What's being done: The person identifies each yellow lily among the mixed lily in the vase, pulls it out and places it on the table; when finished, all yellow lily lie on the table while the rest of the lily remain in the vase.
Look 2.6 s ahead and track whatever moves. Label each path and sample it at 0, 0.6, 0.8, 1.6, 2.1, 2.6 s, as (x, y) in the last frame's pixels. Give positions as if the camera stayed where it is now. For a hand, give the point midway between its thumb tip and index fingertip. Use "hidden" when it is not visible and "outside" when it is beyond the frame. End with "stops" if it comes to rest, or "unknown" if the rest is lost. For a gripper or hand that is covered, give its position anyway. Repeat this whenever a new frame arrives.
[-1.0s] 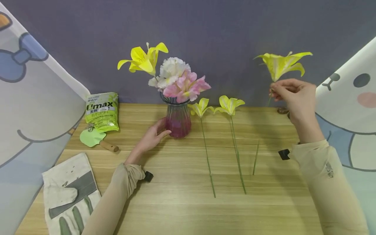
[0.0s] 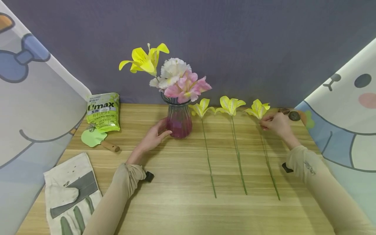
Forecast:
right hand: (264, 123) (261, 123) (261, 123) (262, 113) (189, 86) (155, 77)

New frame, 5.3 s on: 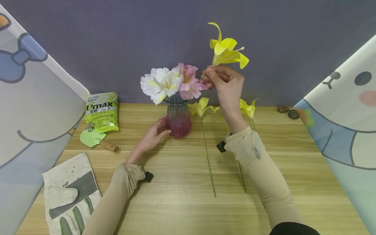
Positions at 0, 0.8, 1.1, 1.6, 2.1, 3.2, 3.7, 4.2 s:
yellow lily with green stem: (225, 52) (237, 51) (245, 53) (257, 53) (273, 52) (336, 53) (345, 53) (297, 84)
right hand: (207, 66) (216, 64) (221, 64) (231, 61) (244, 57) (302, 55) (316, 65) (295, 102)

